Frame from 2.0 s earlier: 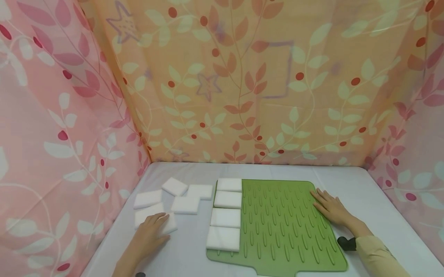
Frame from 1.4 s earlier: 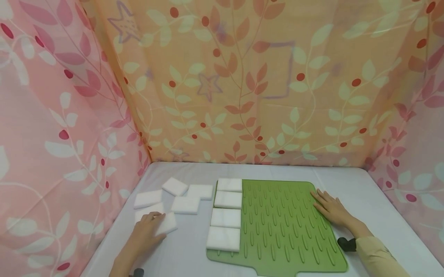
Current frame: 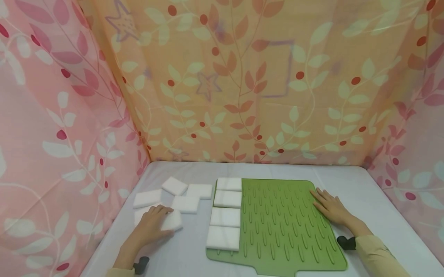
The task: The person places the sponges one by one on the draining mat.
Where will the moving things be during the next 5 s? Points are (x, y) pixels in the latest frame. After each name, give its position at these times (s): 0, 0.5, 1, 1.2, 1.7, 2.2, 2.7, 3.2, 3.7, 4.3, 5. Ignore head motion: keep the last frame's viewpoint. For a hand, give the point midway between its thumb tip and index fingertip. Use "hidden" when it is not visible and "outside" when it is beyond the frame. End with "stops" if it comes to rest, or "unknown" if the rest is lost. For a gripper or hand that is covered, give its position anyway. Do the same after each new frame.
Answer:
white rectangular sponge: (170, 222) (179, 214) (187, 208) (190, 205) (201, 198) (210, 192) (219, 189) (226, 187) (234, 186) (245, 183) (254, 183)
left hand: (172, 223) (181, 216) (189, 210) (193, 207) (203, 199) (211, 193) (221, 192) (229, 189) (236, 189) (247, 186) (256, 185)

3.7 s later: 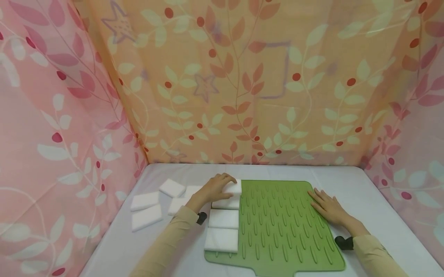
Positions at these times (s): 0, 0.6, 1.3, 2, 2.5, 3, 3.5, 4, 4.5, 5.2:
white rectangular sponge: (232, 187) (243, 184) (252, 184) (256, 185) stops
left hand: (234, 190) (245, 187) (254, 186) (259, 187) (261, 189) (258, 187) (247, 181) (235, 179) (224, 179) (211, 181)

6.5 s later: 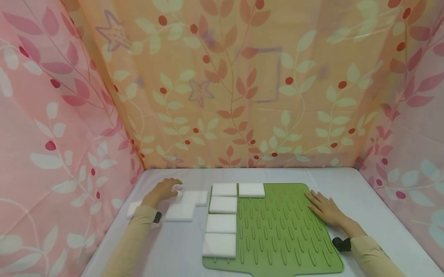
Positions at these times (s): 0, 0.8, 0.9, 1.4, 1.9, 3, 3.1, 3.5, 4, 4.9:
white rectangular sponge: (173, 193) (172, 195) (172, 194) (175, 190) (181, 186) (197, 184) (199, 184) (203, 184) (212, 187) (230, 193)
left hand: (178, 190) (170, 197) (171, 197) (173, 191) (180, 187) (197, 185) (198, 185) (203, 185) (212, 188) (230, 194)

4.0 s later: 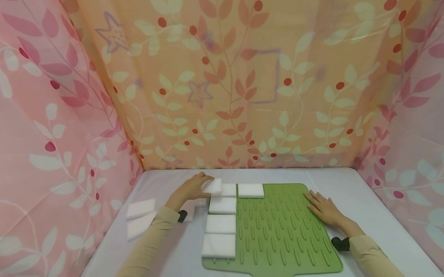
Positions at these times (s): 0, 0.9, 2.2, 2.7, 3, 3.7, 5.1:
white rectangular sponge: (212, 187) (230, 193) (252, 201) (254, 204) stops
left hand: (211, 189) (229, 194) (253, 202) (254, 205) (254, 206) (250, 204) (219, 198)

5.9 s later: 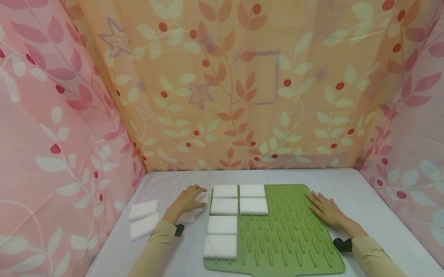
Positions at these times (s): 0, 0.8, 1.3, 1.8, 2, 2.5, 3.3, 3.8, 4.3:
white rectangular sponge: (144, 210) (144, 210) (144, 210) (144, 210) (144, 210) (145, 208) (146, 205) (154, 202) (163, 201)
left hand: (205, 199) (184, 199) (169, 198) (157, 204) (154, 206) (146, 211) (146, 207) (155, 203) (165, 201)

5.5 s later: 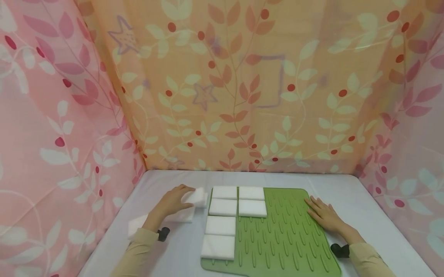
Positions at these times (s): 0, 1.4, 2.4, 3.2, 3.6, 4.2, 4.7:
white rectangular sponge: (194, 197) (224, 201) (246, 210) (254, 221) (255, 225) stops
left hand: (192, 199) (223, 203) (246, 212) (256, 223) (256, 227) stops

